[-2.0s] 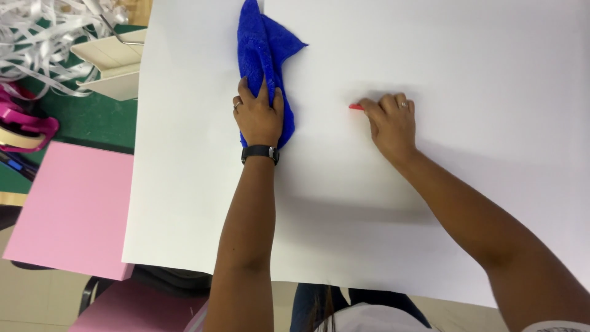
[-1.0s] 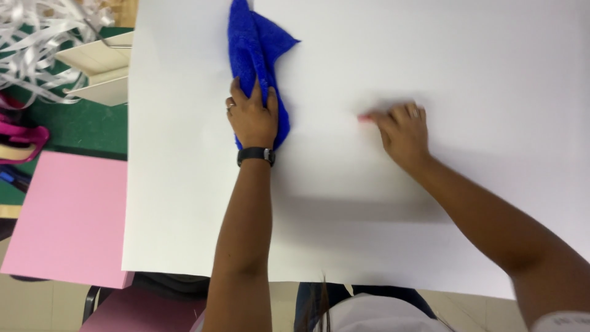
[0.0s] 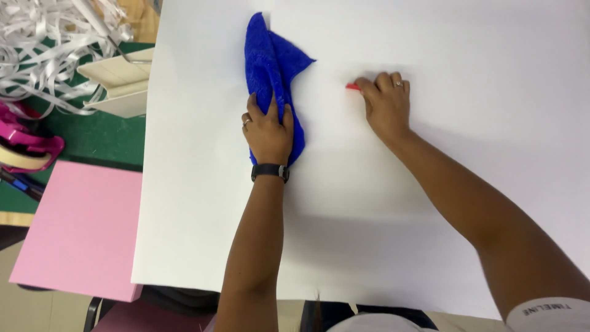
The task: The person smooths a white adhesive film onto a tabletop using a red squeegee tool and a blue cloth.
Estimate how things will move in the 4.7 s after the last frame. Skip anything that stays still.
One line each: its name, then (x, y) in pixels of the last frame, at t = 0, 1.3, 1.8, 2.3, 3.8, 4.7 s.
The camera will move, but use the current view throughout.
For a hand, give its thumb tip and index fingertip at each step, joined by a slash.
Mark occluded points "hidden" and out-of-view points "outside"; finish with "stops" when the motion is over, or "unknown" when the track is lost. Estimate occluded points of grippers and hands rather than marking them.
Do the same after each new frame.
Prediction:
red squeegee: (354, 87) (333, 109) (329, 154) (328, 108) (441, 192) (479, 217)
blue cloth: (272, 79) (268, 104) (262, 106) (261, 107) (241, 133) (315, 175)
left hand: (286, 105)/(275, 90) (278, 137)/(266, 120) (275, 141)/(264, 124) (273, 142)/(262, 128) (272, 158)/(260, 151) (460, 280)/(468, 234)
right hand: (367, 86)/(360, 82) (341, 119)/(335, 113) (341, 151)/(333, 145) (340, 115)/(333, 111) (455, 199)/(446, 188) (491, 226)/(485, 219)

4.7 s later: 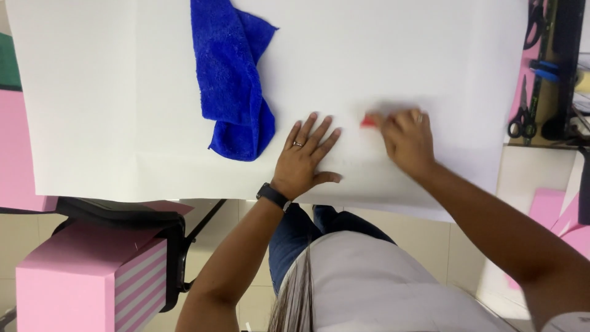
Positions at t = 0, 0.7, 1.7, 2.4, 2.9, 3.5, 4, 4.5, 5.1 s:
red squeegee: (370, 122) (396, 175) (377, 180) (402, 178) (269, 176) (358, 168) (338, 158) (312, 159) (374, 116)
left hand: (343, 181)/(343, 132) (312, 143)/(301, 112) (322, 139)/(301, 113) (314, 140)/(299, 113) (248, 145)/(241, 118) (291, 156)/(269, 126) (311, 167)/(291, 135) (297, 154)/(292, 134) (339, 165)/(330, 135)
right hand: (381, 130)/(375, 122) (399, 168)/(388, 171) (389, 159)/(374, 177) (408, 157)/(399, 175) (273, 154)/(267, 171) (356, 159)/(356, 159) (343, 151)/(333, 156) (321, 151)/(310, 155) (380, 119)/(370, 101)

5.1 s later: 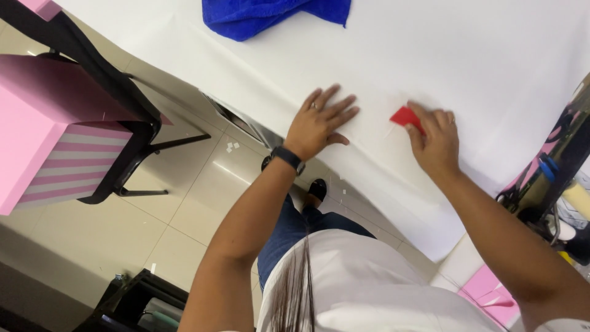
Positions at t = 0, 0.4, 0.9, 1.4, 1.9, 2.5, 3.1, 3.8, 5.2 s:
red squeegee: (406, 118) (428, 104) (485, 145) (487, 143) (489, 142) (415, 110) (435, 73) (404, 92) outside
blue cloth: (265, 13) (265, 13) (265, 13) (265, 13) (265, 13) (265, 13) (265, 13) (265, 13) outside
left hand: (351, 144)/(360, 111) (348, 134)/(361, 95) (244, 88)/(244, 89) (251, 105)/(266, 100) (254, 79)/(272, 78) (376, 104)/(387, 69) (372, 97)/(383, 65) (347, 64)/(351, 27) outside
right hand: (408, 125)/(411, 102) (429, 113)/(441, 86) (480, 151)/(494, 142) (483, 143)/(498, 140) (485, 142)/(500, 136) (419, 121)/(426, 108) (428, 90)/(435, 77) (411, 98)/(412, 92) outside

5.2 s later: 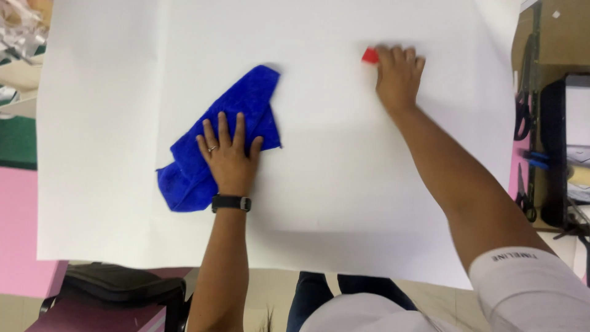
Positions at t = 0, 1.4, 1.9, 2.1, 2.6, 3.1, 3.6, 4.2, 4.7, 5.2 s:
red squeegee: (372, 56) (387, 124) (390, 90) (388, 135) (405, 89) (405, 135) (412, 143) (412, 53) (400, 78) (403, 52)
right hand: (376, 69)/(377, 60) (397, 122)/(392, 119) (397, 101)/(394, 98) (400, 133)/(394, 128) (415, 96)/(412, 92) (418, 134)/(412, 130) (425, 149)/(418, 144) (420, 69)/(418, 59) (411, 75)/(406, 71) (413, 56)/(408, 52)

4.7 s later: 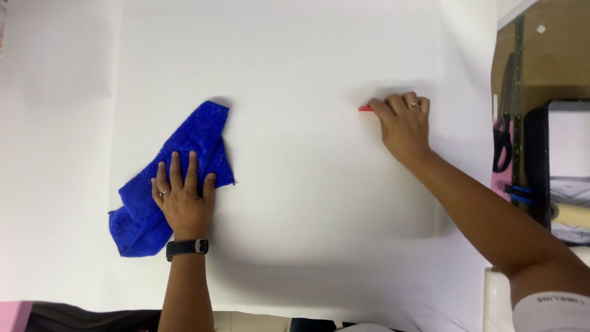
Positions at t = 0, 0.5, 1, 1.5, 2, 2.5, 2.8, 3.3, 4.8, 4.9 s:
red squeegee: (367, 108) (369, 79) (367, 16) (362, 21) (387, 19) (390, 12) (394, 14) (389, 29) (292, 26) (340, 15)
right hand: (378, 104)/(373, 100) (380, 83)/(375, 80) (389, 28)/(374, 20) (384, 36)/(368, 27) (407, 24)/(394, 17) (410, 17)/(397, 11) (414, 19)/(400, 12) (413, 28)/(396, 21) (308, 32)/(302, 5) (356, 23)/(355, 8)

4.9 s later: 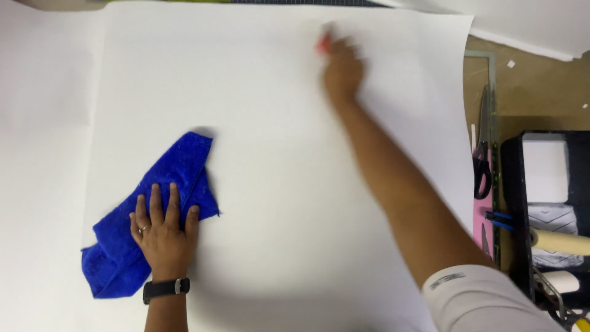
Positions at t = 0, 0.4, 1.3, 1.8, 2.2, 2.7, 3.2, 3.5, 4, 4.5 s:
red squeegee: (324, 45) (398, 45) (272, 123) (273, 92) (297, 80) (292, 123) (290, 97) (295, 109) (260, 130) (249, 160)
blue cloth: (156, 209) (157, 206) (143, 215) stops
left hand: (195, 209)/(173, 186) (198, 207)/(175, 185) (183, 206)/(158, 187) stops
right hand: (340, 53)/(338, 39) (407, 59)/(416, 26) (286, 123)/(273, 116) (286, 107)/(278, 100) (311, 94)/(294, 79) (302, 122)/(286, 111) (302, 104)/(285, 91) (314, 114)/(292, 99) (272, 148)/(262, 140) (264, 161)/(245, 152)

